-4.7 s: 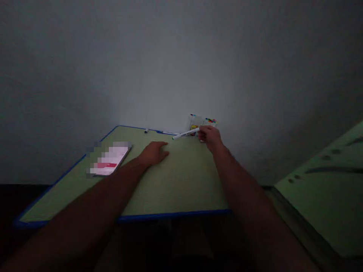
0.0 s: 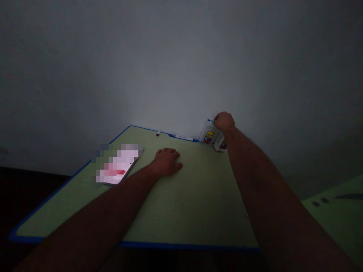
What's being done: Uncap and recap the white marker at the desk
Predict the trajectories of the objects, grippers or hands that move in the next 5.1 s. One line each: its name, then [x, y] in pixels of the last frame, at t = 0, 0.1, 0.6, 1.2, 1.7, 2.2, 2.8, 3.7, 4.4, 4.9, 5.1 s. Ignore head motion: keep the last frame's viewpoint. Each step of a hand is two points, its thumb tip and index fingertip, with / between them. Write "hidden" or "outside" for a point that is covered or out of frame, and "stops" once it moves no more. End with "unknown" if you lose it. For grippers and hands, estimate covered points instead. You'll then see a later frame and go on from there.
white marker with purple ends: [184, 138] [184, 138] [184, 138] [183, 137] [182, 138] [182, 138] [191, 150] [203, 159] [204, 157] [206, 158] [206, 160]
left hand: [181, 165]/[179, 156] [181, 165]/[179, 156] [181, 165]/[179, 156] [175, 158]/[171, 153] [175, 158]/[172, 154] [174, 158]/[171, 154] [175, 159]/[172, 154] [178, 155]/[171, 150] [172, 140]/[165, 135] [175, 153]/[176, 148] [177, 163]/[179, 161]
right hand: [214, 121]/[215, 120] [216, 122]/[215, 120] [215, 114]/[213, 115] [187, 141]/[185, 139] [184, 141]/[185, 139] [184, 141]/[184, 138] [193, 152]/[191, 152] [200, 160]/[201, 161] [199, 157]/[202, 159] [200, 159]/[206, 161] [200, 161]/[205, 161]

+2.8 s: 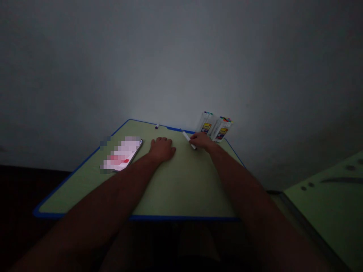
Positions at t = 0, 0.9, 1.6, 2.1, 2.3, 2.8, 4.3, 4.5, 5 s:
white marker with purple ends: [189, 140] [202, 148] [203, 146] [205, 147] [205, 148] [200, 149] stops
small white and purple marker cap: [157, 126] [157, 126] hidden hidden hidden [176, 150] stops
left hand: [175, 148]/[171, 144] [177, 145]/[170, 141] [171, 132]/[163, 127] [174, 143]/[175, 139] [176, 152]/[178, 150] [181, 149]/[181, 147] stops
right hand: [191, 142]/[189, 142] [197, 149]/[199, 149] [197, 146]/[200, 148] [198, 148]/[203, 149] [197, 150]/[202, 150] [194, 149]/[197, 151] [195, 147]/[198, 150] stops

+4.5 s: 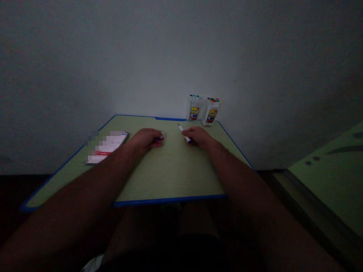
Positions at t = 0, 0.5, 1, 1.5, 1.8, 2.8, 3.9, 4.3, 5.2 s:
white marker with purple ends: [185, 134] [185, 133] [185, 130] [182, 132] [180, 132] [177, 134] [176, 133] stops
right hand: [180, 133]/[184, 135] [182, 131]/[184, 134] [187, 133]/[187, 133] [187, 132]/[188, 132] [185, 133]/[187, 132] [181, 135]/[184, 134] [181, 136]/[183, 132] [181, 134]/[183, 128] [180, 136]/[177, 129]

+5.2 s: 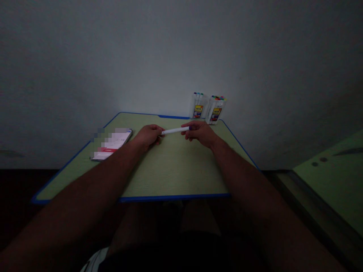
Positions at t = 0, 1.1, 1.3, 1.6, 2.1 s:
left hand: [162, 132]/[164, 132] [171, 131]/[170, 126] [169, 131]/[168, 127] [167, 131]/[167, 127] [166, 131]/[167, 129]
right hand: [184, 134]/[182, 127] [186, 133]/[186, 131] [187, 132]/[188, 130] [187, 129]/[188, 128] [191, 126]/[192, 126]

